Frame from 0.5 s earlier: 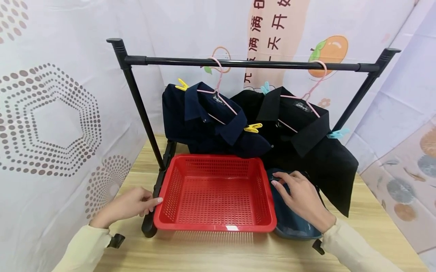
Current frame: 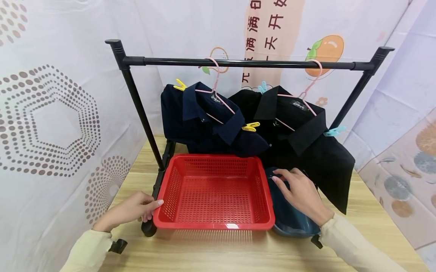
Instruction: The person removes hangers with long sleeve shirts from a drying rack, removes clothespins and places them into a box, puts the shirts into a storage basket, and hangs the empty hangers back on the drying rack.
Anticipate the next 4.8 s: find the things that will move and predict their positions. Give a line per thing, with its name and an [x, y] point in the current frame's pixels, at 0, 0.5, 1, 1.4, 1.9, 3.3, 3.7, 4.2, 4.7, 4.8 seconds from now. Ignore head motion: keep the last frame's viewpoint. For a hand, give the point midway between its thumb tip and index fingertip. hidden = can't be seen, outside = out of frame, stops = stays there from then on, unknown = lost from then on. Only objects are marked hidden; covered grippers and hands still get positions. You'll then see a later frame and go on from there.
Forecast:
navy blue shirt: [208, 129] [208, 129] [208, 129] [208, 129] [208, 129] [208, 131] [212, 131] [219, 127] [217, 134] [217, 136]
pink hanger: [215, 92] [215, 92] [215, 92] [215, 92] [215, 92] [213, 93] [209, 93] [218, 77] [218, 89] [216, 92]
yellow clothespin: [251, 127] [251, 127] [251, 127] [251, 127] [251, 127] [252, 126] [255, 120] [269, 108] [273, 118] [273, 122]
yellow clothespin: [180, 85] [180, 85] [180, 85] [180, 85] [180, 85] [179, 89] [177, 96] [178, 81] [173, 95] [171, 98]
right hand: [274, 178] [272, 172] [267, 163] [262, 155] [254, 154] [261, 140] [267, 131] [282, 119] [287, 129] [287, 132]

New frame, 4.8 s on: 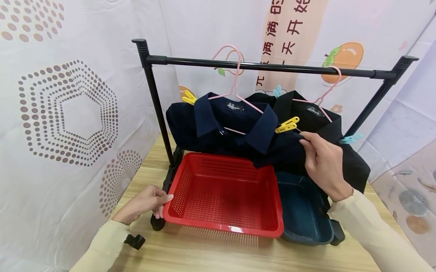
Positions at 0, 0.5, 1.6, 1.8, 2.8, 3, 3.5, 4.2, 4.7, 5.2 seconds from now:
navy blue shirt: [230, 137] [230, 142] [223, 173] [221, 174] [217, 176] [217, 176] [222, 176] stops
pink hanger: [233, 94] [235, 94] [226, 148] [223, 154] [217, 161] [218, 161] [224, 163] [226, 161] [224, 165] [223, 166]
yellow clothespin: [287, 125] [293, 130] [276, 177] [271, 180] [258, 185] [259, 184] [267, 186] stops
yellow clothespin: [189, 97] [184, 100] [178, 156] [177, 163] [176, 169] [177, 169] [182, 173] [184, 170] [182, 175] [181, 177]
left hand: [167, 204] [168, 203] [168, 204] [168, 204] [164, 201] [164, 202] [164, 201] [154, 191] [168, 185] [175, 188]
right hand: [302, 136] [307, 145] [287, 192] [282, 195] [267, 199] [269, 198] [277, 199] stops

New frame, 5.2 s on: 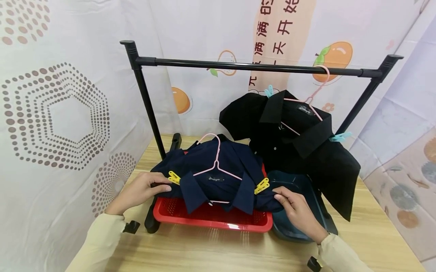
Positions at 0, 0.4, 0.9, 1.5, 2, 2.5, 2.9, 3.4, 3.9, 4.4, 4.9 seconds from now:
left hand: [168, 190] [165, 196] [170, 196] [171, 195] [170, 196] [170, 197] stops
right hand: [273, 198] [274, 199] [275, 197] [270, 193] [265, 187] [263, 188] [264, 189] [264, 191] [266, 190] [270, 188] [273, 187]

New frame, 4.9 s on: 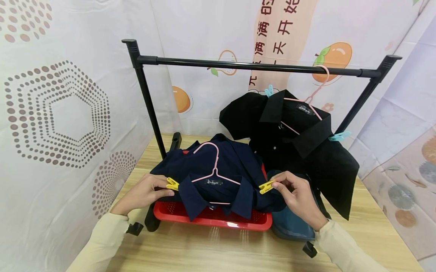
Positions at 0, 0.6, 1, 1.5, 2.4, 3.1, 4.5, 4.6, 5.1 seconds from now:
yellow clothespin: [266, 187] [268, 183] [267, 181] [271, 181] [280, 182] [288, 184] [302, 190] [302, 190] [305, 192]
right hand: [272, 186] [273, 185] [272, 184] [276, 183] [285, 184] [293, 187] [306, 191] stops

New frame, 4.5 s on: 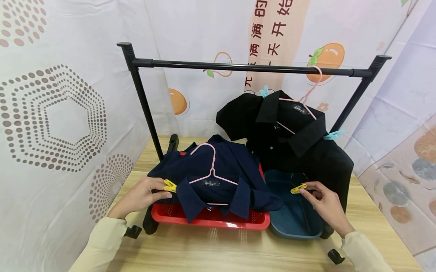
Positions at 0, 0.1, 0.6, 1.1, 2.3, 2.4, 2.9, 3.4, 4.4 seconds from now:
yellow clothespin: [298, 189] [298, 189] [302, 191] [302, 192] [295, 192] [295, 192] [297, 196] [295, 202] [296, 203]
right hand: [303, 190] [303, 190] [306, 192] [305, 192] [297, 193] [297, 193] [297, 197] [297, 203] [286, 192]

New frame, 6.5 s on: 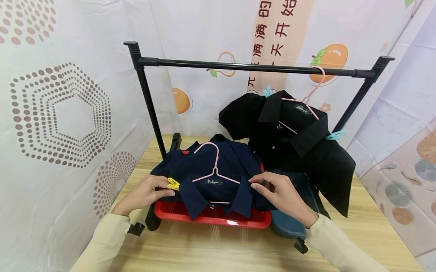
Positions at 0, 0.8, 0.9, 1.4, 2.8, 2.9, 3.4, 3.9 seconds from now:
pink hanger: [215, 172] [215, 172] [215, 172] [215, 171] [216, 165] [217, 162] [216, 166] [216, 170]
right hand: [251, 187] [232, 190] [230, 191] [220, 193] [189, 189] [187, 187] [172, 184] [168, 188]

